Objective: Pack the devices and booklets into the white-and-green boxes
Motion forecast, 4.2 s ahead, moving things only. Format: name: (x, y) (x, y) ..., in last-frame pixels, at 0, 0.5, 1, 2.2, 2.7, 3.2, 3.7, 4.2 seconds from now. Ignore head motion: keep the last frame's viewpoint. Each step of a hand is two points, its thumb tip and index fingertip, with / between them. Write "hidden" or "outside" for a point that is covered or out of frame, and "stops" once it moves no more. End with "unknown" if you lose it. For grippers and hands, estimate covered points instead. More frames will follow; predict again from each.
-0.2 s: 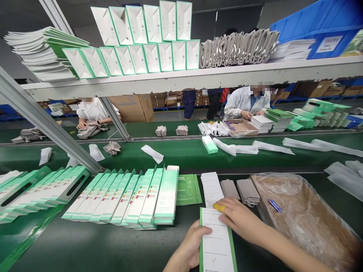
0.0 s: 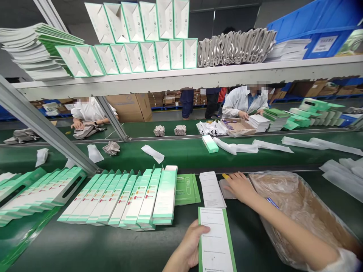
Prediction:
green booklet: (229, 242) (226, 232) (224, 234) (192, 203) (212, 205) (240, 251) (226, 247) hidden
white paper leaflet: (214, 240) (212, 231) (210, 234) (198, 195) (195, 197) (231, 251) (229, 251) hidden
grey cloth pouch: (227, 189) (230, 193) (232, 211) (203, 203) (202, 210) (237, 259) hidden hidden
device in a white sleeve: (153, 153) (153, 153) (153, 153) (160, 145) (183, 154) (211, 229) (229, 236) (246, 230)
left hand: (210, 230)/(210, 222) (209, 230)/(210, 222) (206, 222)/(206, 215) (202, 205)/(202, 197) (202, 210)/(199, 199) (231, 264)/(241, 247) (234, 258)/(238, 246) unknown
right hand: (227, 187)/(224, 182) (227, 192)/(224, 180) (220, 201)/(219, 199) (165, 151)/(168, 147) (189, 137)/(189, 142) (221, 180)/(225, 186) (228, 213)/(221, 203) (235, 190)/(231, 181)

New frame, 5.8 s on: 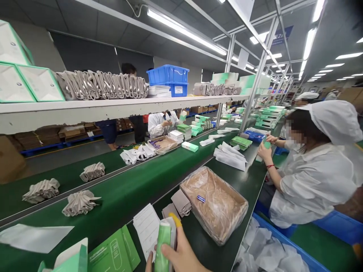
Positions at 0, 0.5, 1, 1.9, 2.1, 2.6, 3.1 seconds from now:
green booklet: (163, 248) (165, 232) (160, 271) (159, 266) outside outside (150, 239)
right hand: (162, 249)/(167, 217) (165, 233)/(166, 212) (160, 240)/(166, 220) (150, 243)/(158, 220) (155, 246)/(160, 223) outside/(146, 247) (147, 213)/(148, 200)

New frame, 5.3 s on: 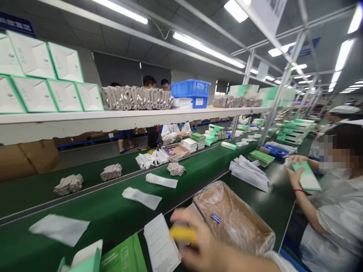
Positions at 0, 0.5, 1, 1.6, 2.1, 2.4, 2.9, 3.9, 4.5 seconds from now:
bundle of grey pouches: (176, 169) (176, 166) (178, 197) outside stops
pair of blue batteries: (216, 218) (216, 218) (216, 218) (216, 218) (202, 223) outside outside hidden hidden
right hand: (179, 223)/(173, 210) (176, 166)/(179, 163) (188, 194)/(185, 183) (217, 225)/(218, 220) (204, 236)/(201, 225) outside outside outside outside

